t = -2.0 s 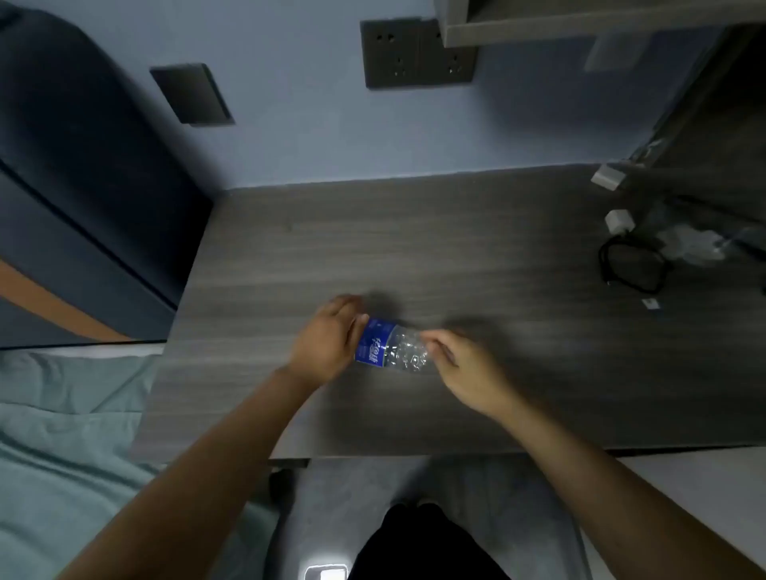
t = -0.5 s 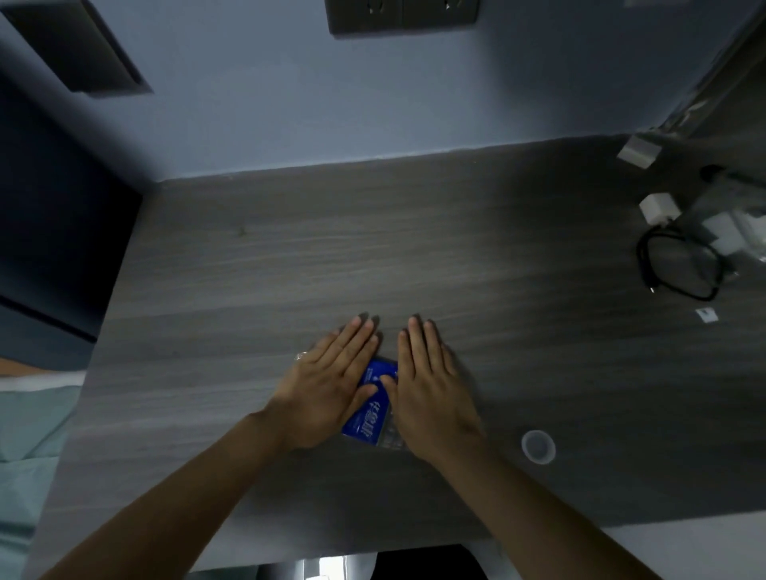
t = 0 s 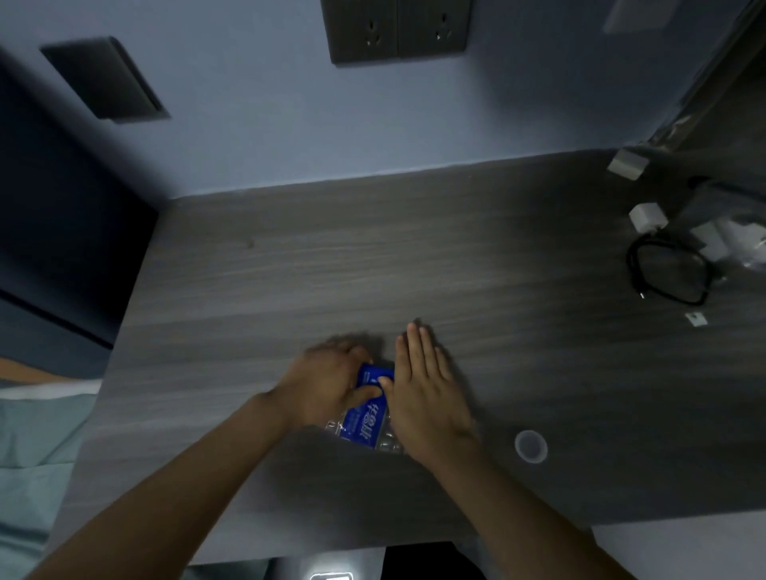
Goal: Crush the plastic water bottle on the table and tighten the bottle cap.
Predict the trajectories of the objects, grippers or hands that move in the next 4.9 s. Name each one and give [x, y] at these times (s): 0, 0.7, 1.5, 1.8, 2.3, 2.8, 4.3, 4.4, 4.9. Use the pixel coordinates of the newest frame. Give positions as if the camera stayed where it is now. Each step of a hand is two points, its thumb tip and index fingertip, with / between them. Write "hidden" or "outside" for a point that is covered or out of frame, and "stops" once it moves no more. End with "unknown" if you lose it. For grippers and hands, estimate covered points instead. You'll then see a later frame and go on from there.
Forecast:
clear plastic water bottle with blue label: [371, 409] [374, 423] [370, 423] [363, 427] [359, 433] [359, 439] [367, 448] [367, 447] [378, 474]
white bottle cap: [531, 447] [531, 447] [517, 431] [481, 422] [477, 425] [477, 429] [483, 439] [483, 438] [496, 449]
left hand: [382, 386]/[371, 360] [387, 403]/[380, 397] [376, 407]/[365, 409] [370, 409]/[358, 408] [363, 415]/[355, 416] [365, 419]/[357, 419] [372, 429]/[361, 427] [373, 425]/[362, 421] [362, 449]/[366, 446]
right hand: [381, 372]/[405, 328] [391, 373]/[397, 341] [499, 439]/[501, 400] [470, 446]/[471, 404] [468, 451]/[473, 414] [467, 441]/[470, 414] [476, 427]/[470, 430] [476, 425]/[472, 433] [507, 427]/[494, 410]

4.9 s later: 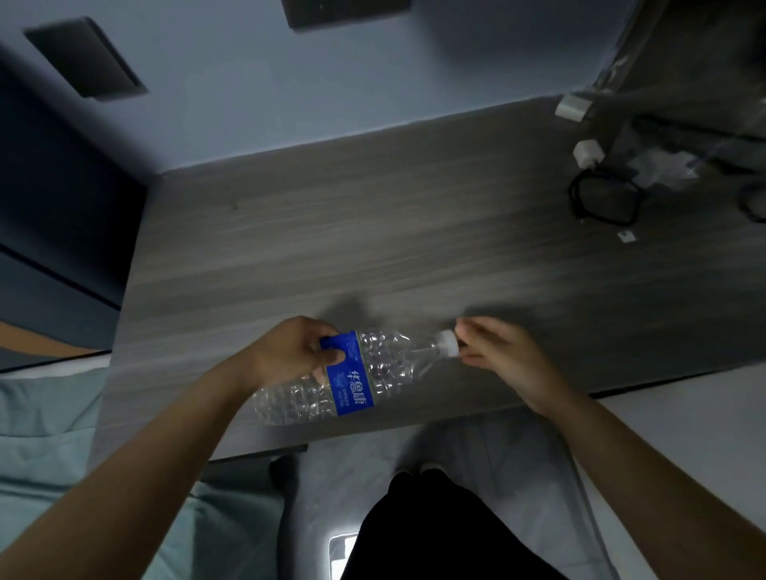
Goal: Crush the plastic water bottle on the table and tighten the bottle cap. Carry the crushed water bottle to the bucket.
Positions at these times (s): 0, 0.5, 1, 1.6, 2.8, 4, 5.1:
clear plastic water bottle with blue label: [354, 373] [408, 428] [406, 544] outside outside hidden hidden
white bottle cap: [448, 343] [514, 406] [488, 571] outside outside hidden hidden
left hand: [340, 354]/[344, 353] [397, 415]/[403, 409] [410, 535]/[406, 517] outside outside unknown
right hand: [457, 326]/[449, 318] [590, 460]/[565, 451] outside outside outside unknown

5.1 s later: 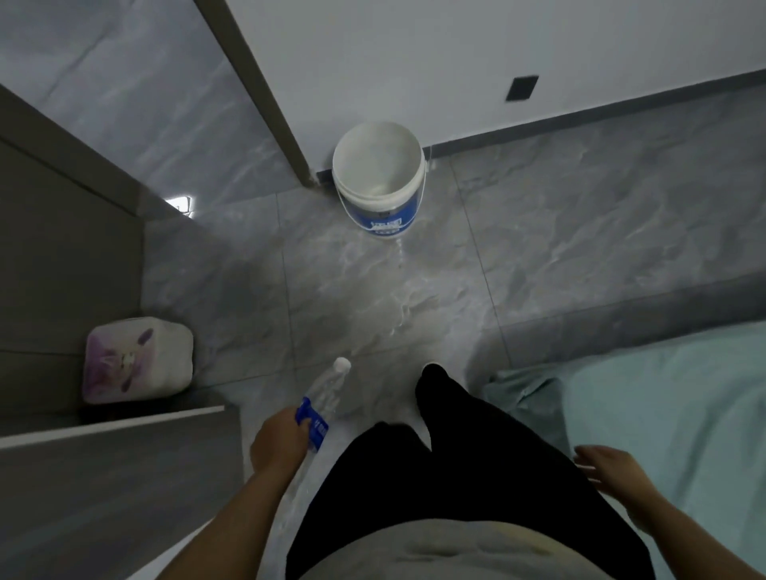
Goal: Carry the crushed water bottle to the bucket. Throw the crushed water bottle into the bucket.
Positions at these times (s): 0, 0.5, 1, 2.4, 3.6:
clear plastic water bottle with blue label: [315, 419] [301, 337] [311, 200] [378, 189] [383, 190]
white bottle cap: [342, 365] [321, 291] [333, 166] [393, 171] hidden
left hand: [303, 419]/[304, 431] [292, 339]/[295, 346] [302, 194]/[301, 205] [370, 185]/[373, 187] [377, 190]/[377, 194]
right hand: [583, 451]/[573, 459] [535, 275]/[527, 288] [529, 237]/[528, 252] [415, 139]/[412, 143] [415, 138]/[412, 140]

